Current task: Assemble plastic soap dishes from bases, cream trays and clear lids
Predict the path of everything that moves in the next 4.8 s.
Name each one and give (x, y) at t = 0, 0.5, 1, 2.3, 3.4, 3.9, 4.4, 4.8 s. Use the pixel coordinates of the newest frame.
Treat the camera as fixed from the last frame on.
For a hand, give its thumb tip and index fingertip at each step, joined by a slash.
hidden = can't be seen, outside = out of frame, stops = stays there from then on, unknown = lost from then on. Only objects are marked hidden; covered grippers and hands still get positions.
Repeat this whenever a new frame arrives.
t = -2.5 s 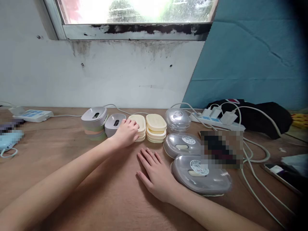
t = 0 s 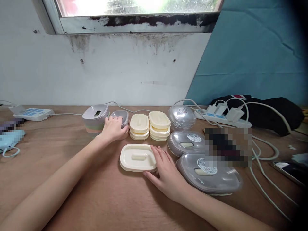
gray slotted soap dish base: (119, 118) (145, 115) (141, 148) (142, 154) (148, 164) (150, 167) stops
clear lid with sticker: (182, 115) (182, 115) (182, 115) (180, 113) (149, 159) (151, 165) stops
left hand: (127, 125)/(122, 121) (133, 135)/(139, 125) (127, 163)/(139, 154) (135, 166)/(137, 140) (137, 181)/(140, 139) (136, 178)/(142, 145) (136, 176)/(141, 147) (136, 175)/(142, 148)
right hand: (147, 170)/(150, 147) (147, 170)/(151, 146) (148, 167)/(156, 139) (171, 116)/(190, 102) (159, 171)/(150, 137) (169, 183)/(149, 155) (168, 184)/(148, 156) (163, 185)/(147, 158)

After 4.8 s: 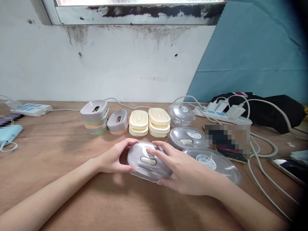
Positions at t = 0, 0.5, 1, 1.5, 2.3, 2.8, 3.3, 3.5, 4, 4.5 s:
gray slotted soap dish base: (149, 162) (149, 163) (151, 151) (154, 146) (155, 142) stops
clear lid with sticker: (150, 160) (150, 161) (150, 148) (154, 144) (155, 139) stops
cream soap dish tray: (138, 119) (138, 119) (138, 119) (138, 119) (138, 119) (138, 119) (138, 119) (138, 119) (142, 113) (157, 171)
left hand: (135, 171)/(141, 143) (134, 173)/(141, 144) (136, 158)/(141, 140) (135, 156)/(142, 138) (136, 160)/(136, 141) (134, 166)/(136, 143) (127, 160)/(132, 146) (126, 135)/(129, 133) (139, 121)/(137, 122) (131, 168)/(137, 177)
right hand: (162, 180)/(146, 153) (160, 183)/(146, 153) (165, 162)/(151, 146) (163, 157)/(155, 143) (142, 191)/(136, 162) (151, 190)/(139, 165) (151, 190)/(137, 171) (151, 189)/(137, 172) (150, 188)/(137, 171) (185, 211)/(168, 211)

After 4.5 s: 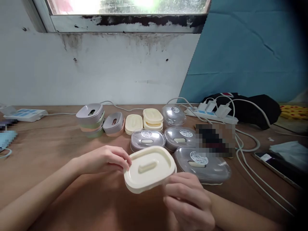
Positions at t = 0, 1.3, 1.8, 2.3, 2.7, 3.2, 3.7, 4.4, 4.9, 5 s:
cream soap dish tray: (150, 168) (135, 169) (137, 178) (137, 169) (137, 168) (138, 167) (138, 167) hidden hidden hidden
gray slotted soap dish base: (114, 122) (113, 116) (134, 154) (136, 169) (138, 169) (138, 169) (137, 167) (141, 170) stops
clear lid with sticker: (173, 115) (173, 115) (173, 115) (173, 115) (173, 115) (173, 115) (171, 112) (143, 165) (142, 168) (142, 169)
left hand: (125, 166)/(131, 174) (117, 123)/(115, 115) (113, 174)/(133, 164) (114, 184)/(137, 180) (124, 189)/(139, 156) (124, 193)/(136, 149) (126, 193)/(134, 147) (128, 198)/(133, 143) (128, 189)/(135, 149) (127, 189)/(134, 151)
right hand: (172, 201)/(158, 203) (149, 188)/(143, 161) (147, 189)/(147, 149) (151, 202)/(146, 152) (151, 192)/(145, 158) (160, 137)/(163, 120) (166, 115)/(180, 105) (165, 182)/(145, 152) (161, 188)/(139, 161) (159, 188)/(138, 161)

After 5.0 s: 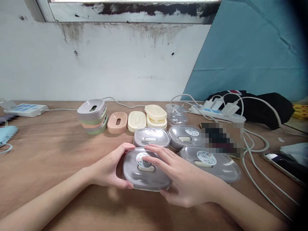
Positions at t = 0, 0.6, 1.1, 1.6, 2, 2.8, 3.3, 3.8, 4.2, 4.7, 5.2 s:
gray slotted soap dish base: (146, 171) (154, 168) (154, 166) (153, 162) (158, 157) stops
clear lid with sticker: (147, 168) (155, 165) (154, 163) (153, 158) (158, 154) stops
assembled gray soap dish: (210, 164) (210, 164) (200, 162) (196, 157) (201, 155) stops
cream soap dish tray: (155, 112) (155, 112) (155, 112) (155, 112) (155, 112) (155, 112) (155, 112) (155, 112) (155, 112) (159, 107) (143, 123)
left hand: (132, 189)/(138, 149) (139, 185)/(141, 147) (140, 183)/(142, 144) (139, 175)/(142, 140) (139, 176)/(142, 137) (140, 178)/(144, 139) (141, 161)/(142, 134) (132, 156)/(135, 142) (128, 149)/(133, 144) (160, 116)/(157, 111) (134, 141)/(131, 142)
right hand: (165, 188)/(143, 161) (201, 182)/(192, 148) (191, 175)/(181, 148) (188, 170)/(179, 144) (181, 113)/(181, 102) (170, 107)/(174, 104) (134, 180)/(125, 169) (132, 213)/(116, 193) (129, 207)/(121, 199) (127, 207)/(129, 200) (132, 207)/(130, 203)

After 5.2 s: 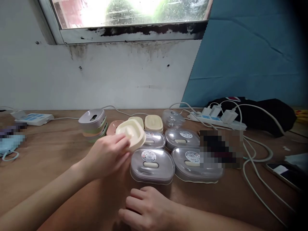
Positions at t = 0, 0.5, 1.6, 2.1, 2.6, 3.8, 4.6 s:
cream soap dish tray: (131, 135) (108, 176) (109, 165) stops
pink slotted soap dish base: (114, 127) (114, 127) (115, 128) (113, 125) (108, 153) (111, 162) (112, 153)
left hand: (128, 150)/(126, 151) (108, 188)/(120, 162) (122, 140)/(120, 134) (110, 141)/(113, 131) (93, 168)/(110, 160) (104, 181)/(116, 147) (106, 169)/(112, 138)
right hand: (125, 218)/(123, 214) (122, 203)/(113, 195) (124, 194)/(122, 173) (125, 194)/(122, 173) (125, 192)/(122, 173) (127, 192)/(120, 174) (165, 113)/(176, 110)

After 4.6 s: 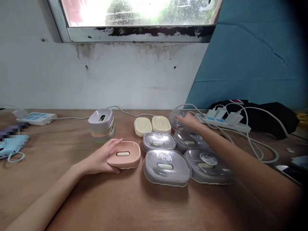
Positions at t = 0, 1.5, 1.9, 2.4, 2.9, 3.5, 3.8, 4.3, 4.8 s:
clear lid with sticker: (179, 118) (123, 153) (124, 151) (124, 152) (122, 153) (123, 152) (123, 153) (121, 152) (119, 153)
left hand: (118, 170)/(123, 140) (119, 165)/(123, 140) (119, 163)/(123, 139) (119, 163)/(123, 140) (118, 163)/(123, 140) (117, 165)/(121, 139) (118, 165)/(121, 139) (117, 163)/(121, 139) (116, 160)/(119, 140)
right hand: (174, 115)/(184, 112) (125, 169)/(119, 146) (126, 169)/(119, 144) (125, 168)/(121, 145) (130, 173)/(119, 144) (130, 173)/(118, 142) (131, 172)/(117, 143) (129, 174)/(117, 145) (114, 171)/(117, 150)

